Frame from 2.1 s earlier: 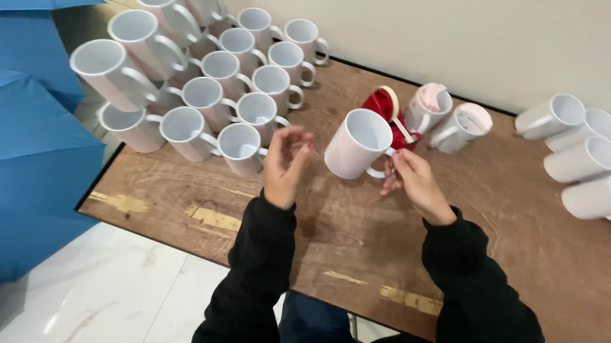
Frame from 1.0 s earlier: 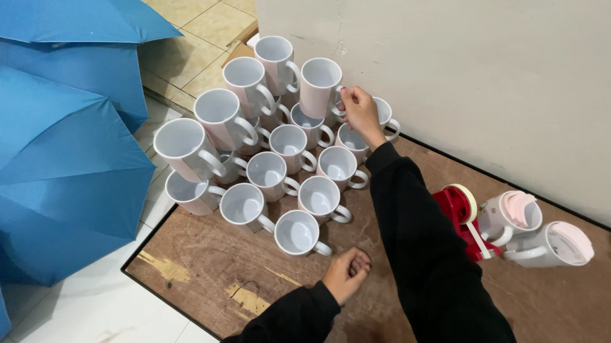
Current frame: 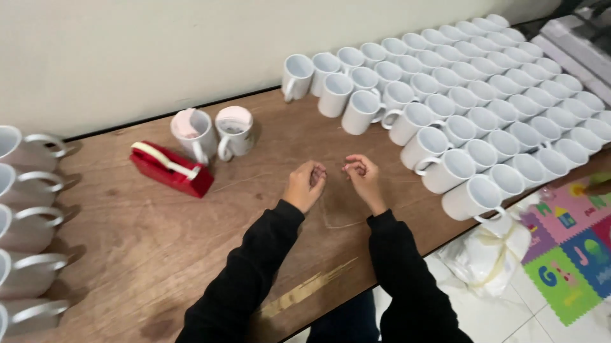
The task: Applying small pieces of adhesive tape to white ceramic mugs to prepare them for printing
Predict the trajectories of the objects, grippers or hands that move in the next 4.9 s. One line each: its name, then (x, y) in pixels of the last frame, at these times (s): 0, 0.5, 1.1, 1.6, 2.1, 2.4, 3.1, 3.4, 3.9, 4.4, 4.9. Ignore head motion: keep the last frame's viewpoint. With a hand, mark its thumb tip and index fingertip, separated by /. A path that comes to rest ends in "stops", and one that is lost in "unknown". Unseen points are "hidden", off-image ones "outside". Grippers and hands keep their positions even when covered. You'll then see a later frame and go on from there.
white ceramic mug: (361, 111) (382, 121) (355, 171) (266, 221) (268, 221) (265, 221) (268, 220) (273, 217) (268, 217) (262, 218) (262, 218)
pink transfer paper: hidden hidden hidden hidden hidden (212, 117) (240, 145) (267, 225) (268, 219) (263, 221) (263, 222)
left hand: (323, 177)/(324, 172) (391, 133)/(394, 119) (349, 184)/(341, 174) (258, 220)/(262, 221) (263, 219)/(265, 224) (265, 221)/(265, 228) (248, 224)/(264, 221) (255, 217)/(257, 211) (262, 222)/(264, 216) (268, 237)/(254, 208) (269, 239)/(253, 210)
right hand: (348, 167)/(347, 160) (377, 184)/(377, 187) (349, 196)/(377, 159) (278, 239)/(277, 200) (260, 151)/(259, 143) (217, 126)/(221, 128) (242, 120)/(241, 114) (241, 220)/(235, 217) (274, 237)/(269, 207) (272, 231)/(270, 206) (272, 233)/(270, 206)

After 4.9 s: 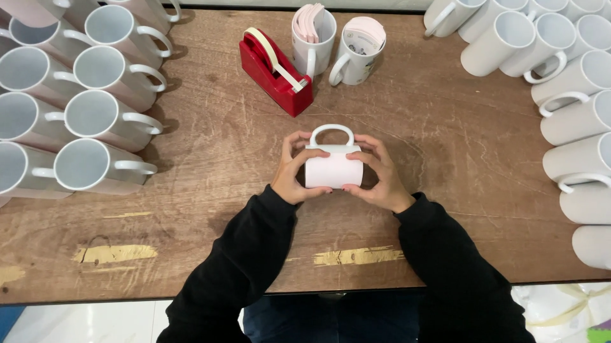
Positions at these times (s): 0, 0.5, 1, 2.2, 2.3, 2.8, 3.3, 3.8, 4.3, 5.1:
small piece of tape: hidden hidden hidden hidden hidden (296, 87) (300, 96) (300, 99) (328, 117) (385, 154)
right hand: (340, 186)/(348, 155) (342, 190)/(350, 154) (359, 183)/(364, 141) (293, 82)/(294, 78) (294, 79)/(293, 77) (302, 92)/(302, 93) (303, 96)/(304, 98) (298, 97)/(299, 99) (313, 106)/(326, 107) (361, 197)/(387, 157)

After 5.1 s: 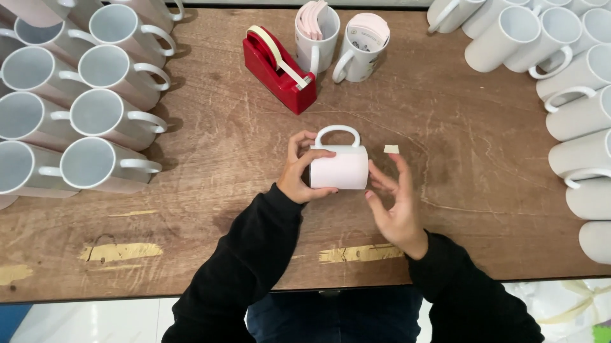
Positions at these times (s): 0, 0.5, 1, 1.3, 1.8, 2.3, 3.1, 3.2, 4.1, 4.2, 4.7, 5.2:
white ceramic mug: (339, 168) (334, 168) (333, 168) (334, 168) (333, 168) (333, 161) (333, 153) (335, 151) (329, 151) (330, 152) (334, 152) (335, 152)
pink transfer paper: (339, 171) (336, 172) (334, 172) (335, 172) (329, 173) (335, 161) (334, 151) stops
small piece of tape: (391, 149) (348, 150) (339, 156) (339, 155) (340, 155) (346, 145) hidden hidden hidden hidden hidden hidden
small piece of tape: hidden hidden hidden hidden hidden hidden hidden hidden (302, 93) (303, 94) (357, 97) (344, 174)
left hand: (340, 191)/(332, 152) (336, 192)/(330, 154) (334, 192)/(329, 154) (335, 192)/(329, 156) (335, 194)/(330, 155) (337, 184)/(323, 131) (334, 167)/(327, 165) stops
right hand: (367, 192)/(394, 151) (345, 157)/(349, 155) (338, 160)/(346, 160) (338, 159)/(360, 149) (342, 162)/(337, 146) (345, 177)/(352, 150) (339, 173)/(350, 140) (352, 160)/(359, 124) (303, 91)/(302, 93) (303, 94)/(301, 94) (355, 97)/(353, 91) (347, 173)/(352, 161)

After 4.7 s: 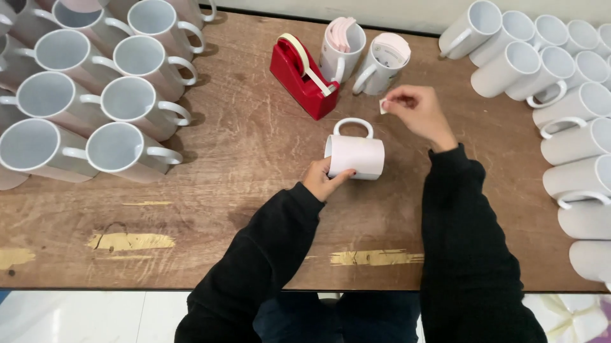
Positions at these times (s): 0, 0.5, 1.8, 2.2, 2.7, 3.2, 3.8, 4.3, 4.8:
pink transfer paper: (357, 154) (357, 154) (354, 157) (355, 163) (360, 169) hidden hidden hidden hidden
small piece of tape: (384, 106) (368, 177) hidden hidden hidden hidden hidden hidden hidden
left hand: (353, 173)/(346, 169) (354, 172)/(347, 170) (350, 171)/(343, 172) (352, 184)/(344, 177) (335, 144)/(340, 146) (344, 164)/(347, 158) (342, 167)/(345, 161) (344, 166)/(342, 169) (344, 167)/(348, 161)
right hand: (382, 106)/(381, 100) (371, 176)/(377, 165) (352, 181)/(363, 145) (371, 148)/(391, 115) (369, 147)/(365, 141) (361, 190)/(357, 191) (391, 59)/(408, 49) (401, 50)/(407, 42) (406, 48)/(408, 53)

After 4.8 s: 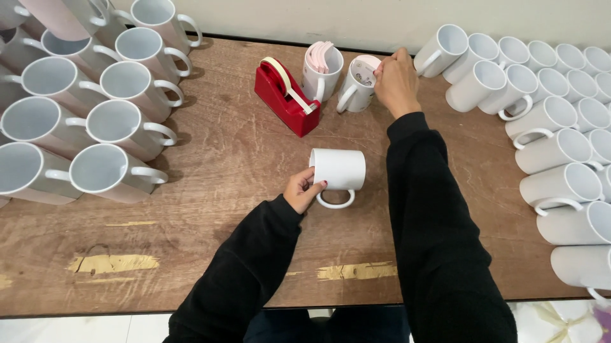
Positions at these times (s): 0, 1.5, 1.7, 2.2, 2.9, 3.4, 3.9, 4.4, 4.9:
pink transfer paper: (370, 63) (342, 165) (342, 166) (342, 165) (341, 164) (333, 166) (335, 167) stops
small piece of tape: hidden hidden hidden hidden hidden hidden (313, 112) (315, 114) (359, 143)
left hand: (326, 182)/(329, 176) (335, 174)/(314, 152) (346, 178)/(338, 151) (347, 177)/(337, 150) (346, 179)/(336, 151) stops
right hand: (379, 70)/(381, 74) (349, 177)/(350, 152) (349, 179)/(351, 151) (352, 183)/(355, 148) (357, 193)/(357, 141) (308, 104)/(308, 103) (312, 109)/(311, 110) (312, 117)/(319, 118) (363, 142)/(360, 142)

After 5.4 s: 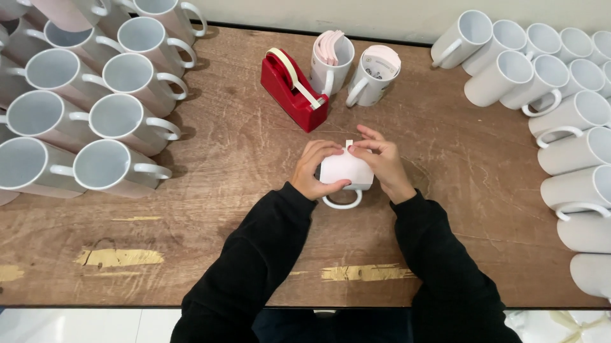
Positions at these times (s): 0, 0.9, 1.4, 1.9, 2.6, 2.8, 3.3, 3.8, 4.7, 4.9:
small piece of tape: hidden hidden hidden (320, 114) (366, 162) (357, 180) (352, 180) hidden hidden hidden
left hand: (352, 181)/(342, 152) (351, 180)/(342, 151) (348, 179)/(339, 149) (347, 178)/(338, 149) (350, 176)/(340, 148) (351, 176)/(342, 149) (353, 176)/(343, 149) (352, 182)/(342, 149) (349, 182)/(337, 153) (340, 181)/(325, 155)
right hand: (349, 151)/(350, 145) (347, 166)/(340, 152) (316, 100)/(314, 99) (322, 115)/(320, 113) (366, 167)/(369, 139) (360, 177)/(367, 163) (356, 176)/(370, 172) (345, 175)/(357, 144) (328, 219)/(337, 202) (323, 209)/(332, 207)

